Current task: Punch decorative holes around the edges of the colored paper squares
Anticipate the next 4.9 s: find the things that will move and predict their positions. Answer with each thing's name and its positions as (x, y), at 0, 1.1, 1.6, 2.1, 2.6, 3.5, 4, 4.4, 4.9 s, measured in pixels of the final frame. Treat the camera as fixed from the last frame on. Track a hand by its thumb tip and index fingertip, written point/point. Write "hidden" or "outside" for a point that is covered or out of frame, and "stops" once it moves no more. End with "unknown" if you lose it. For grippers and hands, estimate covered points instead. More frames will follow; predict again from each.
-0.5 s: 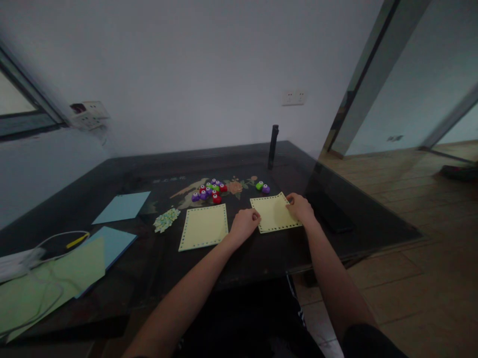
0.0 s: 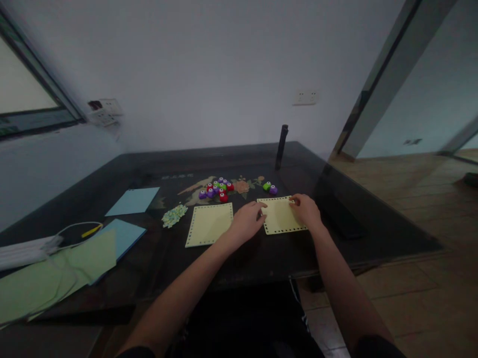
yellow paper square with punched border: (210, 224) (210, 224) (211, 224) (219, 211) (221, 202) (213, 196) (208, 190) (188, 181) (189, 182)
left hand: (263, 216)/(266, 209) (212, 217)/(210, 205) (211, 216)/(209, 205) (208, 201)/(204, 190) (214, 210)/(217, 211) (215, 211)/(216, 203) (211, 206)/(209, 209) (200, 197)/(198, 200) (201, 198)/(201, 199)
right hand: (292, 204)/(290, 201) (224, 212)/(227, 206) (228, 208)/(228, 205) (233, 191)/(236, 190) (237, 185)/(240, 185) (232, 191)/(232, 190) (239, 182)/(237, 191) (229, 195)/(230, 197) (221, 200)/(225, 197)

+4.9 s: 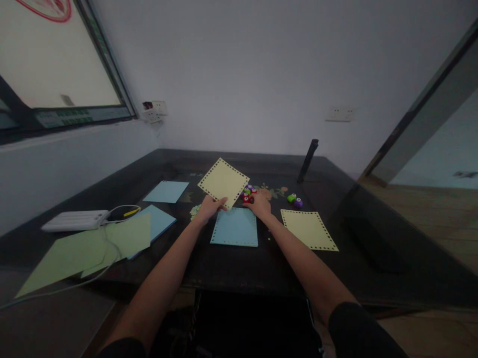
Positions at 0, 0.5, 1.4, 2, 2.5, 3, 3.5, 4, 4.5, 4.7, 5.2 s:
yellow paper square with punched border: (223, 182) (245, 184) (258, 186) (260, 187) (263, 190) (263, 190) (264, 191) stops
small red craft punch: (248, 200) (273, 211) (276, 213) stops
left hand: (228, 199)/(227, 199) (249, 204)/(246, 208) (262, 208)/(261, 212) (263, 209)/(261, 212) (263, 211)/(261, 207) (263, 212)/(261, 202) (263, 212)/(262, 204) stops
right hand: (244, 204)/(248, 202) (268, 215)/(266, 205) (274, 212)/(274, 209) (272, 215)/(273, 210) (271, 217)/(274, 213) (270, 217)/(274, 214) stops

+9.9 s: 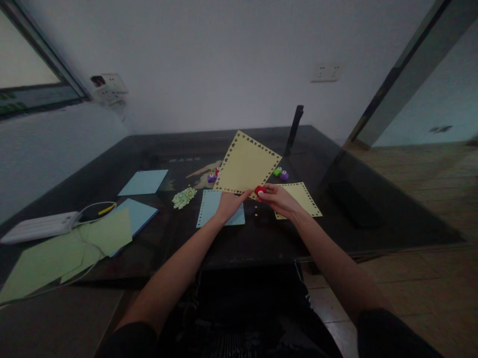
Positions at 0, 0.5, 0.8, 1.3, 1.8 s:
yellow paper square with punched border: (246, 165) (244, 163) (242, 163) (255, 167) (265, 187)
left hand: (250, 191)/(249, 182) (250, 190)/(249, 186) (249, 188)/(247, 181) (249, 188)/(248, 189) (245, 192)/(246, 193)

